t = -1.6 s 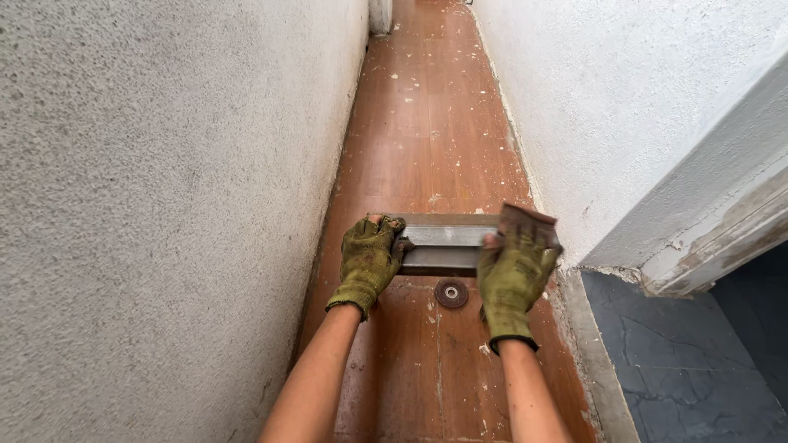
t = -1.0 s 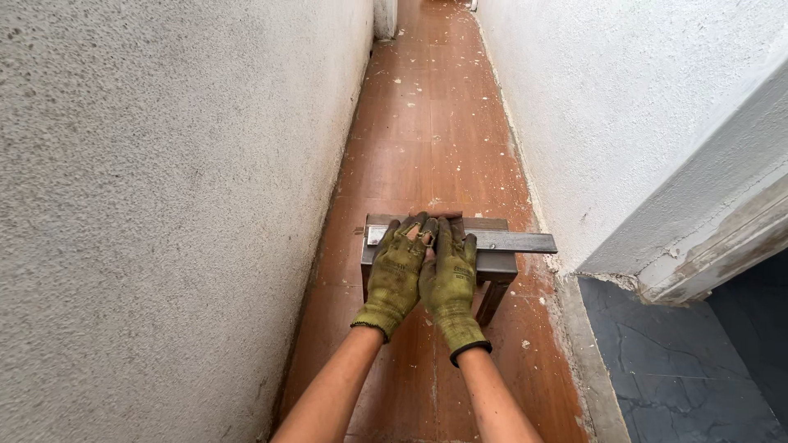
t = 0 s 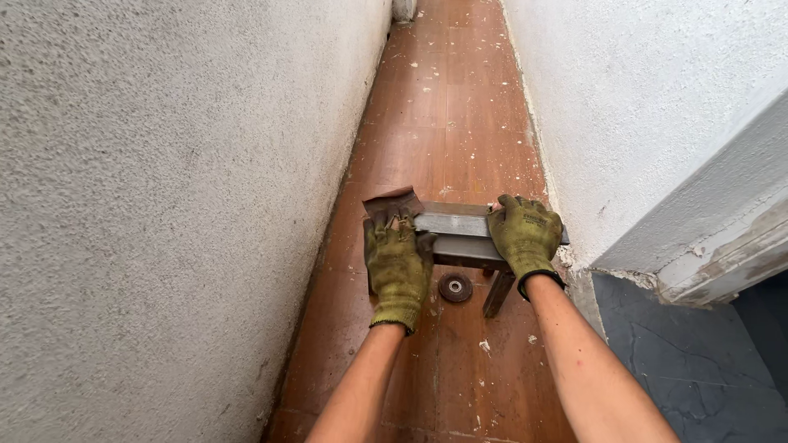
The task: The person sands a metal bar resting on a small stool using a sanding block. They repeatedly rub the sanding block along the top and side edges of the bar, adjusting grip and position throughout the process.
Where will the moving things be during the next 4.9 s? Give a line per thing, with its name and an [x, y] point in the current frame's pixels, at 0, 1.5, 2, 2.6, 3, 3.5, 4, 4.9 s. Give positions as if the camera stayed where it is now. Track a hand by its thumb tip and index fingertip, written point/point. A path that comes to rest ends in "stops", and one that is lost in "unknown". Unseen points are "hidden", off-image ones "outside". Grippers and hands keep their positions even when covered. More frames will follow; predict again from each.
brown sandpaper piece: [393, 207] [420, 215] [392, 214] [385, 212] [400, 215] [424, 219] [394, 213] [396, 213]
left hand: [444, 244]/[429, 216] [454, 249]/[426, 219] [444, 253]/[422, 223] [435, 245]/[403, 215] [438, 250]/[410, 219] [445, 246]/[414, 216] [431, 244]/[400, 216] [430, 239]/[399, 211]
right hand: [498, 211]/[502, 203] [499, 212]/[504, 210] [499, 211]/[505, 208] [498, 211]/[505, 206] [501, 212]/[506, 208] [501, 213]/[507, 211] [512, 205]/[517, 212] [533, 247]/[543, 240]

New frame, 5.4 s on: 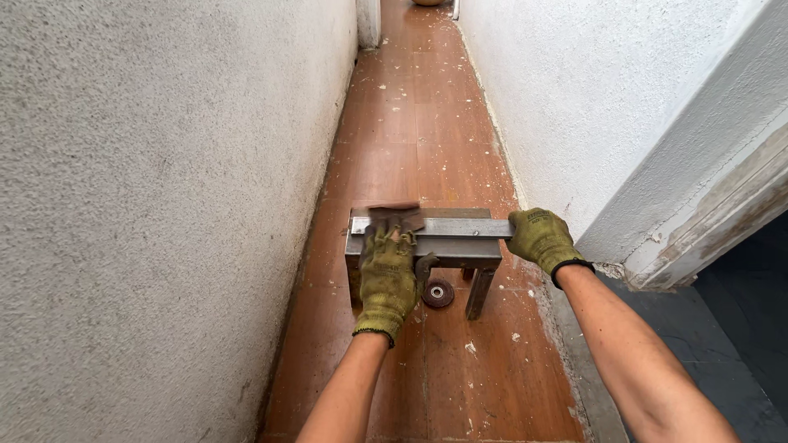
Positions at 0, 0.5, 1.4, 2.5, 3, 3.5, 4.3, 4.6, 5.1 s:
brown sandpaper piece: [395, 219] [374, 222] [401, 225] [403, 222] [372, 215] [385, 208] stops
left hand: [420, 247]/[394, 228] [421, 249]/[404, 236] [422, 248]/[391, 223] [416, 245]/[390, 224] [422, 241]/[403, 229] [396, 238]/[394, 218] [383, 241]/[390, 219] [382, 241]/[391, 223] [386, 225]/[395, 215]
right hand: [514, 242]/[518, 239] [510, 244]/[518, 240] [513, 243]/[515, 237] [513, 240]/[517, 236] [516, 242]/[518, 236] [529, 223]/[532, 225] [521, 261]/[514, 241] [509, 238]/[512, 232] [503, 238]/[510, 229]

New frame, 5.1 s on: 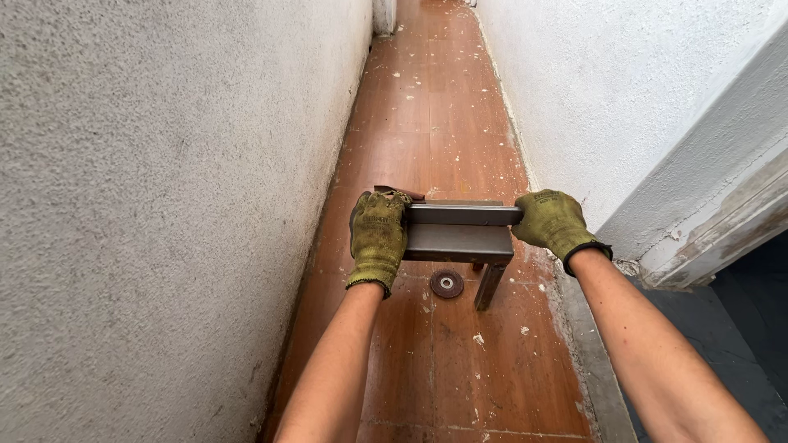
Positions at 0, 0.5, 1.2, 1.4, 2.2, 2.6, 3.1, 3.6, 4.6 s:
left hand: [396, 214]/[405, 204] [389, 211]/[403, 203] [390, 217]/[406, 209] [395, 214]/[414, 202] [396, 203]/[399, 198] [402, 223]/[411, 201] [408, 213]/[413, 201] [401, 219]/[407, 202] [451, 229]/[418, 196]

